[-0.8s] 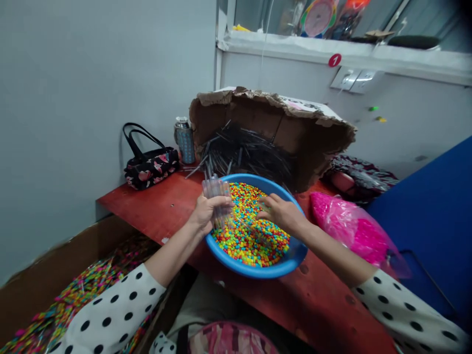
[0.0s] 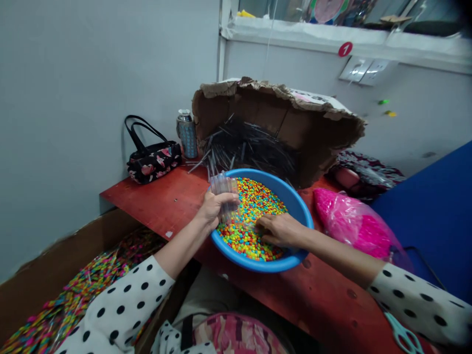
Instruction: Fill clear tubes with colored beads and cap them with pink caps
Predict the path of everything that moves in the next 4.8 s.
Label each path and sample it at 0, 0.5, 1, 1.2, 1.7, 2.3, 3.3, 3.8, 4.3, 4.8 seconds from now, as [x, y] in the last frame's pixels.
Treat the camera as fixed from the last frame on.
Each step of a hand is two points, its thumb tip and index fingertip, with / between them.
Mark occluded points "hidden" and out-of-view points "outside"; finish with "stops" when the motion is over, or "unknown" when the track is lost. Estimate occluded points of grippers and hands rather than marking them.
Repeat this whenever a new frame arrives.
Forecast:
bundle of clear plastic tubes: [224, 197] [224, 197] [224, 196] [239, 195] [341, 242] [335, 266] [342, 275] [347, 270] [346, 250] [273, 214]
small bunch of clear plastic tubes: [257, 229] [271, 229] [273, 223] [274, 193] hidden hidden hidden hidden hidden hidden
left hand: [239, 196]/[234, 191] [239, 196]/[234, 191] [240, 195]/[233, 185] [256, 198]/[246, 182] [366, 261]/[352, 231] [359, 294]/[341, 250] [355, 297]/[330, 244] [360, 291]/[323, 236] [374, 291]/[332, 229] [247, 217]/[243, 201]
right hand: [263, 240]/[259, 231] [270, 222]/[259, 224] [268, 217]/[260, 216] [273, 199]/[268, 198] [325, 266]/[336, 230] [321, 282]/[335, 253] unknown

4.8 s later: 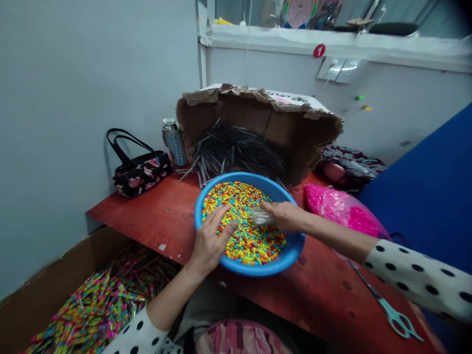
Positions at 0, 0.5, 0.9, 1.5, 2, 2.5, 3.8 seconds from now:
bundle of clear plastic tubes: [265, 215] [255, 214] [247, 214] [237, 209] [241, 221] [241, 207] [250, 198]
left hand: [237, 223]/[233, 207] [220, 227]/[219, 214] [214, 228]/[214, 217] [215, 228]/[218, 220] [217, 228]/[220, 220] [216, 228]/[219, 219] [237, 201]/[237, 201]

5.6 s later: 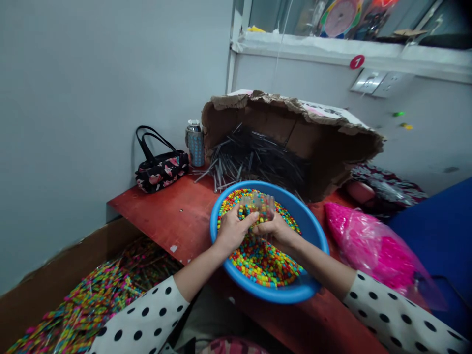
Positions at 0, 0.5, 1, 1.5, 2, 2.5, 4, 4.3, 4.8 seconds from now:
bundle of clear plastic tubes: [257, 213] [236, 211] [226, 211] [227, 211] [232, 212] [227, 212] [232, 213] [230, 212] [238, 212]
small bunch of clear plastic tubes: hidden [266, 212] [253, 222] [260, 210] [269, 217] [260, 215] [266, 213] [261, 223] [263, 213]
left hand: [256, 214]/[253, 207] [250, 207]/[247, 207] [244, 202]/[241, 204] [244, 203]/[242, 203] [247, 206]/[244, 206] [242, 202]/[240, 200] [249, 209]/[245, 208] [246, 204]/[243, 207] [253, 209]/[250, 204]
right hand: [255, 231]/[251, 213] [263, 233]/[258, 224] [264, 233]/[257, 228] [260, 227]/[252, 217] [276, 235]/[268, 226] [262, 233]/[256, 225] [262, 231]/[256, 220] [274, 233]/[268, 227] [257, 232]/[249, 216]

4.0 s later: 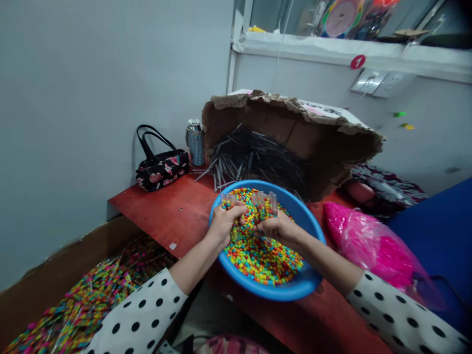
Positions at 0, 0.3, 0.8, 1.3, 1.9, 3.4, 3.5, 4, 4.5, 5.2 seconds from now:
bundle of clear plastic tubes: [232, 211] [230, 210] [237, 210] [234, 211] [224, 210] [224, 207] [223, 207] [225, 208] [222, 209] [238, 215]
small bunch of clear plastic tubes: [265, 211] [261, 222] [262, 212] [262, 215] [264, 216] [253, 222] [252, 219] [267, 227] [257, 217] [265, 215]
left hand: [248, 207]/[244, 206] [246, 202]/[242, 205] [253, 208]/[249, 202] [250, 207]/[246, 208] [241, 201]/[237, 200] [241, 200]/[233, 194] [241, 201]/[232, 194] [243, 202]/[236, 198] [239, 201]/[233, 197] [251, 214]/[250, 206]
right hand: [261, 229]/[255, 218] [273, 232]/[267, 226] [256, 230]/[248, 214] [255, 232]/[252, 221] [253, 229]/[254, 220] [253, 234]/[253, 232] [255, 234]/[254, 231] [280, 233]/[271, 228] [252, 232]/[246, 221] [257, 225]/[249, 211]

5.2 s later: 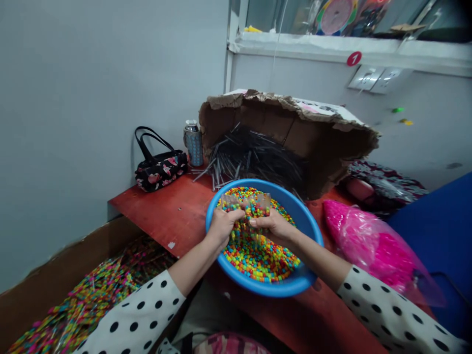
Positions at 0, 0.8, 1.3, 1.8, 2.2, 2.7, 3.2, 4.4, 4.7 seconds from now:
bundle of clear plastic tubes: [233, 213] [227, 211] [234, 213] [224, 211] [223, 210] [225, 211] [224, 211] [226, 213] [228, 213]
small bunch of clear plastic tubes: [260, 212] [265, 210] [256, 213] [266, 218] [252, 229] [258, 210] [255, 226] [262, 215] [267, 217]
left hand: [246, 212]/[245, 204] [241, 203]/[236, 198] [252, 207]/[248, 203] [228, 197]/[231, 200] [231, 199]/[230, 203] [228, 199]/[232, 201] [233, 202]/[237, 203] [240, 203]/[238, 204] [239, 203]/[238, 205]
right hand: [251, 223]/[244, 209] [252, 216]/[252, 210] [243, 220]/[243, 214] [260, 229]/[258, 221] [256, 233]/[254, 234] [251, 213]/[250, 214] [267, 228]/[262, 232] [255, 214]/[251, 210] [270, 219]/[266, 221]

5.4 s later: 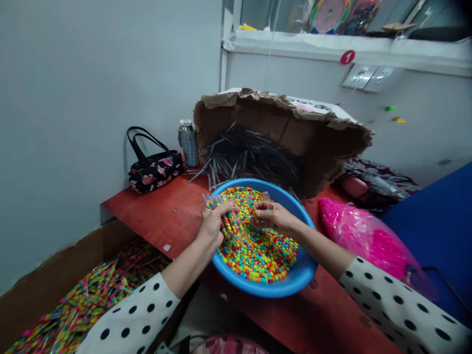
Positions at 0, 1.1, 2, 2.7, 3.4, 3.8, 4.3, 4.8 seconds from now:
bundle of clear plastic tubes: [223, 213] [226, 216] [227, 215] [225, 214] [230, 214] [258, 222] [342, 286] [340, 308]
small bunch of clear plastic tubes: [263, 208] [269, 212] [263, 210] [263, 211] [259, 215] [273, 206] hidden hidden
left hand: [234, 202]/[231, 202] [237, 206]/[232, 199] [240, 207]/[237, 203] [237, 206]/[235, 203] [244, 209]/[240, 198] [270, 219]/[265, 203] [371, 309]/[341, 258] [364, 324]/[344, 286]
right hand: [256, 212]/[256, 207] [269, 213]/[269, 218] [265, 215]/[260, 213] [262, 217]/[257, 213] [257, 216]/[258, 212] [266, 208]/[268, 207] [397, 254]/[386, 252] [357, 231]/[357, 223]

